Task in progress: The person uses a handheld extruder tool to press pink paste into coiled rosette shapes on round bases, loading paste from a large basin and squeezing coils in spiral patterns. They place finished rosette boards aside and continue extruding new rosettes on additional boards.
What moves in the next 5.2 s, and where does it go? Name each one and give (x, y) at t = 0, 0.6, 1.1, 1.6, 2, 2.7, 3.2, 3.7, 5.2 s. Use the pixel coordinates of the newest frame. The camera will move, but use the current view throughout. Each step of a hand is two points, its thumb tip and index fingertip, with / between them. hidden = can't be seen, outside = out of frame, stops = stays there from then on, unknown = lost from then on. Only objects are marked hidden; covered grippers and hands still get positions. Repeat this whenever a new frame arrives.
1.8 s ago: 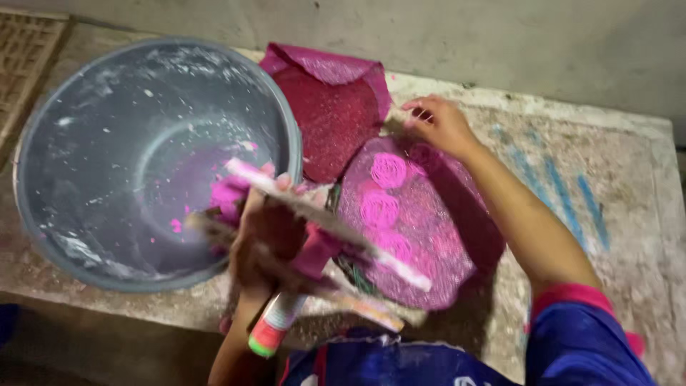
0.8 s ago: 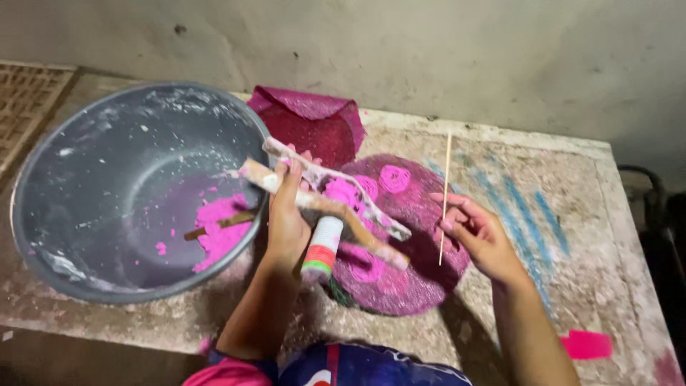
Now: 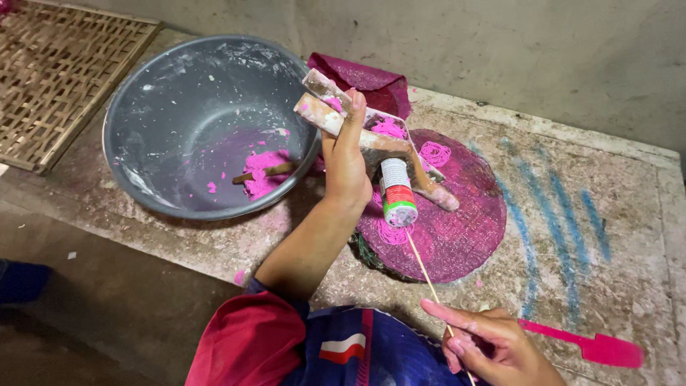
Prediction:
wooden hand extruder press: (384, 145) (373, 144) (410, 215) (474, 263) (466, 244) (474, 236) (468, 240) (463, 242) (468, 192)
thin wooden skewer: (437, 302) (438, 323) hidden hidden hidden (500, 289) stops
left hand: (358, 105)/(351, 90) (363, 117)/(317, 72) (362, 155)/(386, 108) (395, 166)/(468, 156) (407, 163)/(418, 169) (413, 158)/(425, 169) (424, 216)/(433, 231) (393, 154)/(425, 164) (408, 176)/(417, 182)
right hand: (454, 343)/(433, 303) (444, 347)/(422, 305) (551, 295)/(542, 259) (536, 307)/(486, 313) (504, 275)/(489, 311) (511, 270)/(509, 297) (507, 270)/(493, 276) (508, 262)/(483, 288) (499, 213)/(498, 228)

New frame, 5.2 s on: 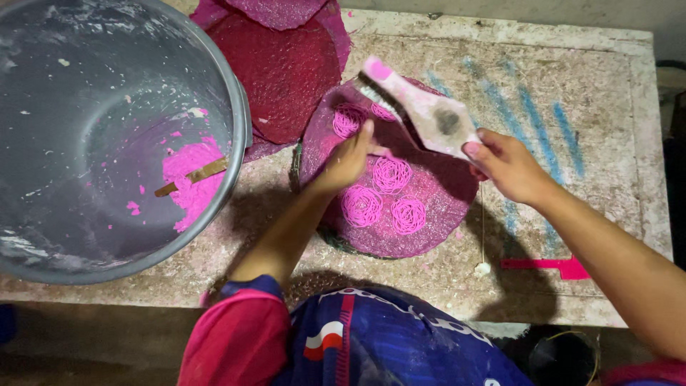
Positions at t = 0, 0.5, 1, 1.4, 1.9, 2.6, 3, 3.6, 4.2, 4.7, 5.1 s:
wooden hand extruder press: (434, 127) (440, 111) (433, 103) (446, 92) (448, 98) (480, 62) (415, 194) (361, 233) (405, 238) (396, 229) (385, 216)
left hand: (365, 119)/(377, 121) (349, 41)/(372, 62) (353, 41)/(372, 60) (361, 31)/(385, 46) (404, 12)/(404, 42) (436, 64)/(421, 59) (408, 196)/(432, 166) (297, 197)/(319, 175) (367, 258)/(377, 252) (368, 267)/(378, 260) (358, 259)/(367, 252)
right hand: (471, 145)/(471, 160) (478, 124)/(479, 152) (471, 114)/(473, 124) (484, 108)/(490, 135) (478, 109)/(478, 123) (494, 99)/(499, 114) (475, 249)/(504, 211) (487, 320)/(498, 298) (504, 264)/(533, 240) (462, 321)/(487, 301) (458, 287)/(496, 276)

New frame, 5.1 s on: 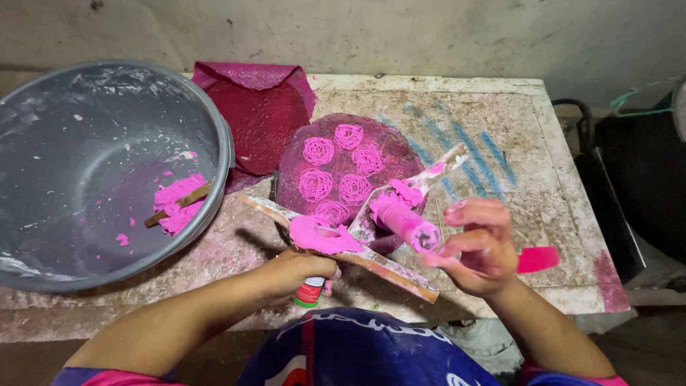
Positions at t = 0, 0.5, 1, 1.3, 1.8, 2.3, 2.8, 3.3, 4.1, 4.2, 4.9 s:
wooden hand extruder press: (356, 231) (319, 219) (221, 226) (208, 233) (171, 256) (98, 263) (62, 299) (27, 227) (111, 228) (108, 230) (93, 194)
flat wooden scooping stick: (178, 205) (178, 205) (178, 205) (178, 205) (178, 205) (178, 205) (192, 202) (189, 218) hidden hidden (191, 209)
lump of pink paste: (180, 203) (180, 203) (180, 203) (180, 203) (180, 203) (180, 203) (180, 203) (186, 228) (232, 240) (226, 239) (171, 234)
misshapen pink paste rosette: (368, 159) (368, 159) (368, 159) (368, 159) (367, 156) (338, 130) hidden hidden hidden hidden hidden
left hand: (336, 271)/(344, 266) (304, 261)/(309, 264) (237, 275)/(246, 257) (227, 282)/(234, 268) (202, 299)/(207, 283) (143, 290)/(145, 285) (105, 317)/(103, 310) (77, 254)/(76, 243) (127, 236)/(115, 219) (123, 236)/(112, 218) (97, 211)/(71, 180)
right hand: (416, 264)/(442, 246) (451, 218)/(454, 210) (429, 236)/(423, 223) (403, 218)/(400, 212) (370, 165)/(373, 155) (375, 124)/(370, 124) (238, 208)/(215, 207) (223, 244)/(217, 223) (254, 219)/(261, 216) (244, 240)/(252, 237) (225, 200)/(226, 206)

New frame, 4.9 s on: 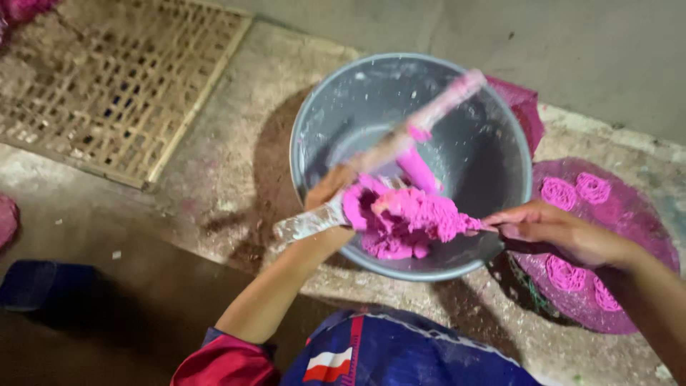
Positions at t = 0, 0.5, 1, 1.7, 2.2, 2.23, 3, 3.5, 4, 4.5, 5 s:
wooden hand extruder press: (375, 180) (382, 180) (375, 154) (374, 146) (393, 163) (393, 165) (380, 114) (367, 99) (522, 220) (671, 310) outside
flat wooden scooping stick: (450, 222) (415, 206) (444, 174) (430, 167) (426, 181) (421, 177) (408, 188) (397, 195) (414, 206) (433, 218) (433, 218)
left hand: (372, 196)/(363, 161) (377, 209)/(377, 180) (370, 178)/(368, 140) (370, 170)/(366, 136) (384, 187)/(389, 150) (387, 189)/(393, 152) (379, 141)/(375, 111) (361, 124)/(335, 73) (456, 254)/(467, 237) (650, 334)/(656, 295) outside
right hand: (498, 229)/(474, 228) (465, 215)/(437, 198) (489, 195)/(483, 184) (505, 182)/(475, 167) (477, 197)/(454, 175) (464, 197)/(445, 177) (432, 203)/(423, 179) (419, 206)/(411, 190) (652, 214)/(545, 161) outside outside

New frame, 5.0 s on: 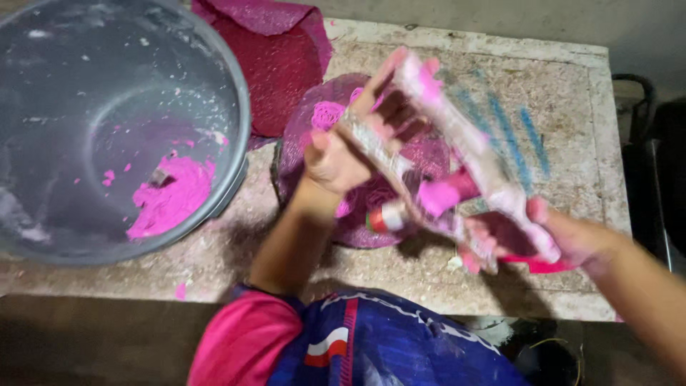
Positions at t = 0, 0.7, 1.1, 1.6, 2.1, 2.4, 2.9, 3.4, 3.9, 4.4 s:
wooden hand extruder press: (450, 182) (447, 154) (448, 147) (456, 139) (472, 143) (452, 111) (430, 93) (435, 88) (465, 86) (513, 204)
left hand: (345, 163)/(415, 79) (368, 91)/(385, 84) (370, 82)/(386, 79) (402, 112)/(409, 126) (381, 112)/(395, 93) (359, 37)/(388, 48) (342, 40)/(363, 48) (346, 33)/(375, 36) (374, 101)/(373, 86) (278, 179)/(266, 165)
right hand: (536, 208)/(465, 227) (489, 174)/(480, 214) (487, 170)/(480, 209) (496, 157)/(485, 185) (515, 166)/(482, 192) (487, 134)/(475, 173) (463, 111)/(470, 144) (468, 102)/(471, 129) (487, 111)/(480, 130) (510, 234)/(542, 240)

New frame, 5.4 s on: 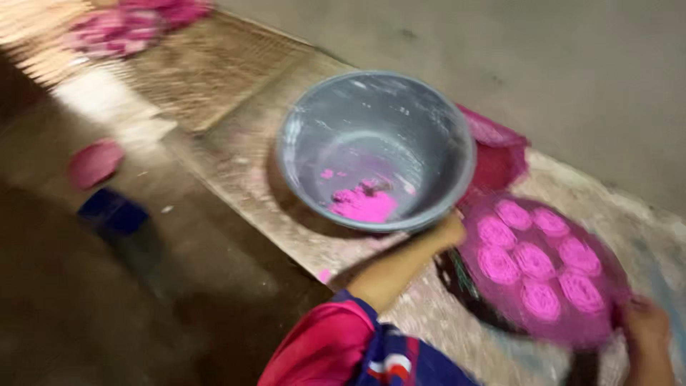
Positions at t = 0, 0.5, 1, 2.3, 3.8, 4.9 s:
wooden hand extruder press: hidden hidden hidden outside outside (566, 313)
round purple mesh mat with pink rosettes: (541, 268) (546, 283) (552, 286) (612, 313) outside outside
round dark red mesh mat: (491, 169) (491, 169) (491, 169) (491, 169) (586, 241) (555, 293)
left hand: (467, 216)/(466, 208) (466, 226)/(456, 214) (472, 228)/(464, 216) (574, 240)/(571, 234) (531, 288)/(542, 285) (475, 223)/(494, 243)

